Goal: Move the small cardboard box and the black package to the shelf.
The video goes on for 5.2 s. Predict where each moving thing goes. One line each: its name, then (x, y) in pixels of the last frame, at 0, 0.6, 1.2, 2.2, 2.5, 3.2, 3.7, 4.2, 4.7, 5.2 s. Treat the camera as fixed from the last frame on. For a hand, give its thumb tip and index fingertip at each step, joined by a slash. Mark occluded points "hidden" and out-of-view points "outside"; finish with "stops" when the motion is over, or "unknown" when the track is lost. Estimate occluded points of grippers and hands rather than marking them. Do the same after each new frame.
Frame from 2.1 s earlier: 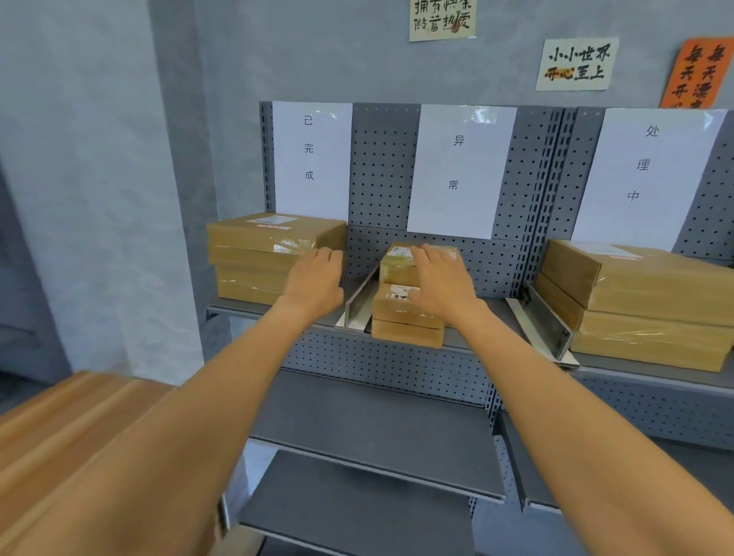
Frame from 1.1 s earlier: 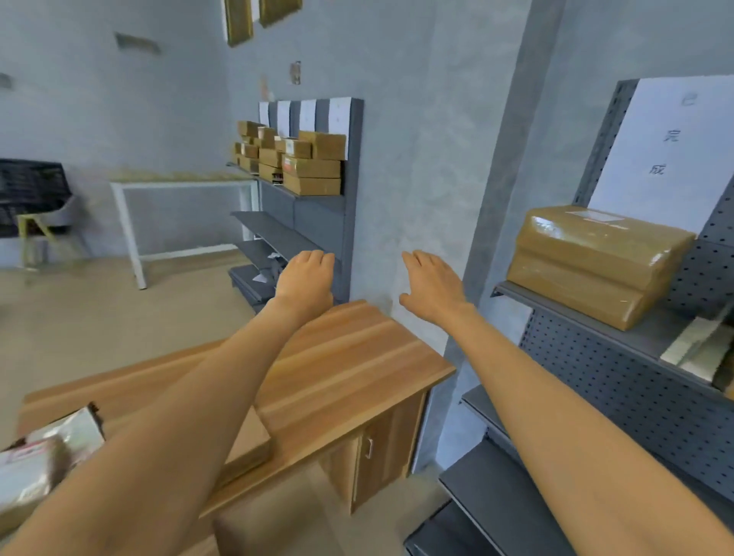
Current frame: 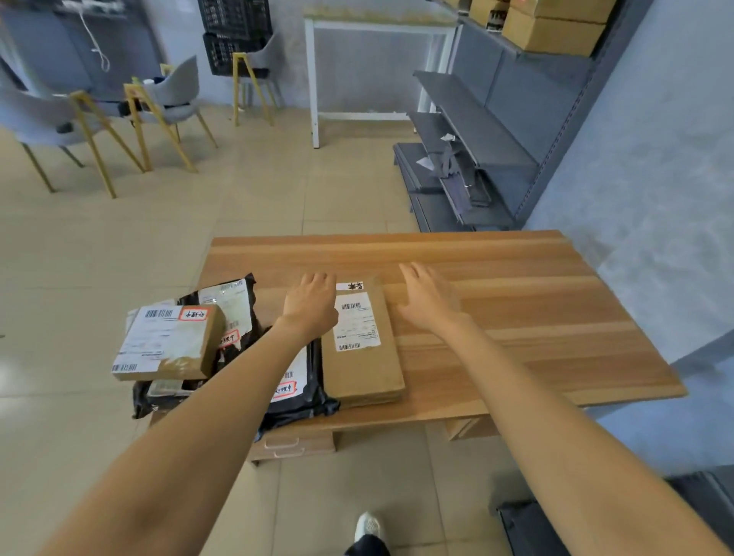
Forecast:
long flat cardboard box: (360, 342) (360, 342) (355, 344) (392, 269) (392, 264) (391, 202) (416, 199) (409, 200) (455, 178) (529, 179)
left hand: (325, 305)/(328, 283) (341, 337)/(326, 328) (341, 357)/(328, 346) (351, 182)/(346, 214) (351, 191)/(345, 217) (336, 177)/(328, 206) (334, 167)/(324, 196) (391, 158)/(405, 179) (452, 124)/(446, 157) (519, 143)/(502, 161)
right hand: (399, 297)/(405, 258) (382, 330)/(393, 306) (377, 342)/(385, 343) (429, 234)/(432, 228) (433, 229)/(433, 219) (442, 179)/(487, 206) (449, 173)/(470, 177) (442, 159)/(452, 162) (501, 150)/(498, 165) (595, 140)/(587, 174)

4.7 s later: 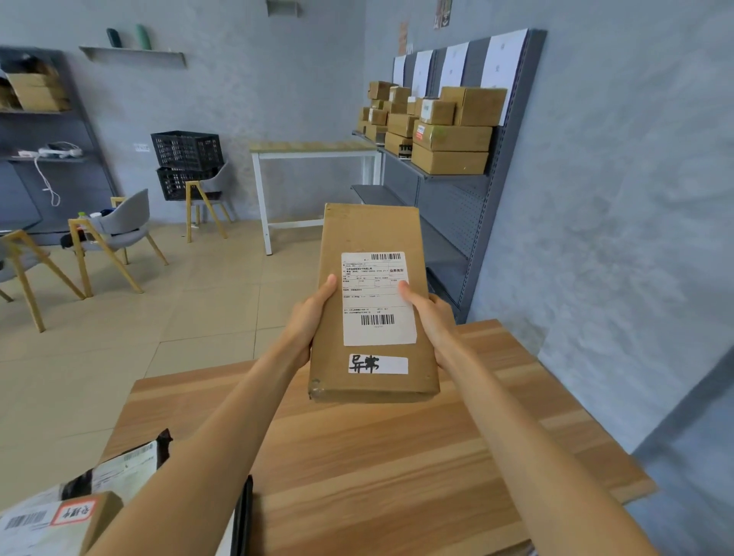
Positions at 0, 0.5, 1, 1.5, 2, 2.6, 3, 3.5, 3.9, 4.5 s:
long flat cardboard box: (374, 303) (436, 311) (666, 461) hidden hidden hidden hidden hidden hidden hidden
left hand: (344, 275)/(352, 295) (404, 291)/(400, 300) (593, 365)/(565, 366) unknown
right hand: (398, 287)/(403, 296) (467, 288)/(477, 307) outside/(719, 432) unknown

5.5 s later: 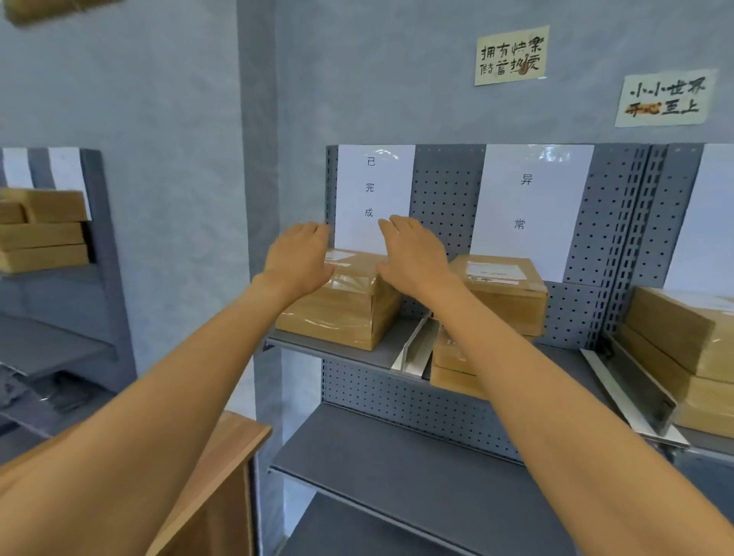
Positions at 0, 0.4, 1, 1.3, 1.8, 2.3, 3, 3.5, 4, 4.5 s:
left hand: (329, 261)/(325, 228) (139, 400)/(133, 359) outside unknown
right hand: (384, 255)/(383, 219) (222, 379)/(225, 330) outside outside outside outside outside outside outside outside

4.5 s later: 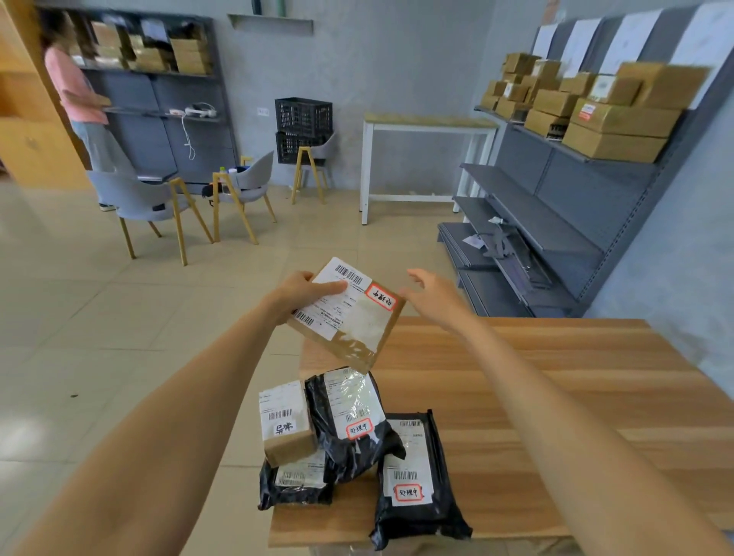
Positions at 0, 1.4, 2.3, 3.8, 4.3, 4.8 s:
small cardboard box with red-bordered sticker: (347, 313) (387, 285) (379, 279) outside hidden hidden
left hand: (345, 286)/(333, 289) (369, 267)/(365, 273) (366, 247)/(359, 264) outside unknown
right hand: (400, 287)/(409, 267) (396, 288)/(400, 293) (448, 278)/(457, 255) outside unknown

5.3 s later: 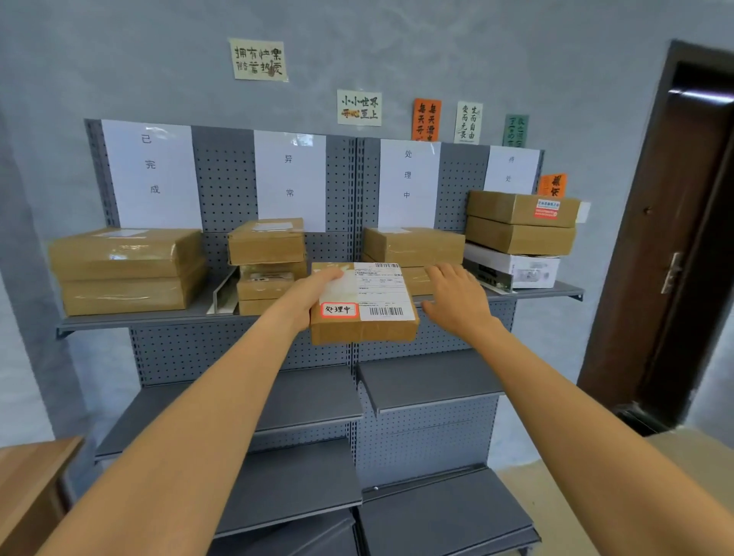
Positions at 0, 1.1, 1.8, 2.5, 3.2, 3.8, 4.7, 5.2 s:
small cardboard box with red-bordered sticker: (364, 302) (404, 230) (411, 220) (401, 220) stops
left hand: (345, 277)/(346, 286) (388, 217)/(387, 220) (391, 209)/(384, 215) (385, 214)/(382, 219) (383, 216)/(379, 222) (372, 203)/(365, 195) (363, 230)/(360, 216) (365, 268)/(357, 251)
right hand: (424, 297)/(428, 271) (444, 226)/(445, 205) (436, 214)/(437, 197) (422, 210)/(421, 193) (419, 213)/(418, 201) (422, 204)/(419, 188) (413, 222)/(409, 205) (408, 261)/(401, 240)

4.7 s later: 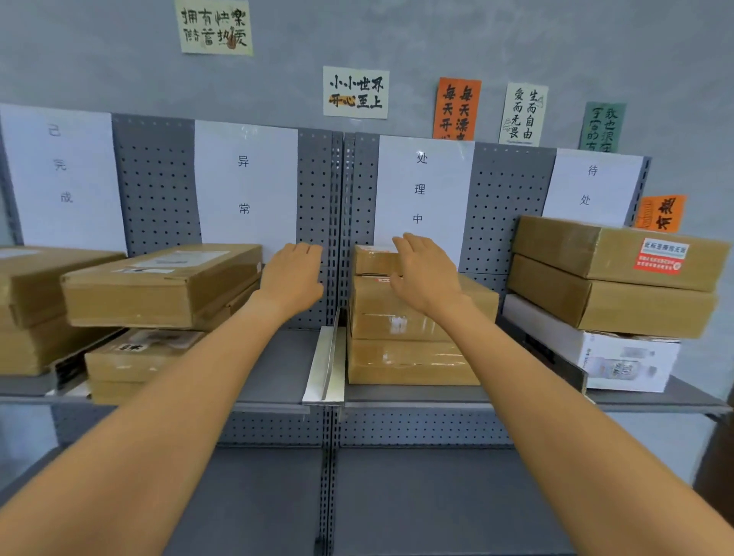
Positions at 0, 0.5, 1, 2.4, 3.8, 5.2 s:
left hand: (314, 277)/(313, 251) (273, 359)/(270, 322) outside unknown
right hand: (399, 268)/(397, 238) (364, 351)/(359, 307) (77, 459)/(70, 384) unknown

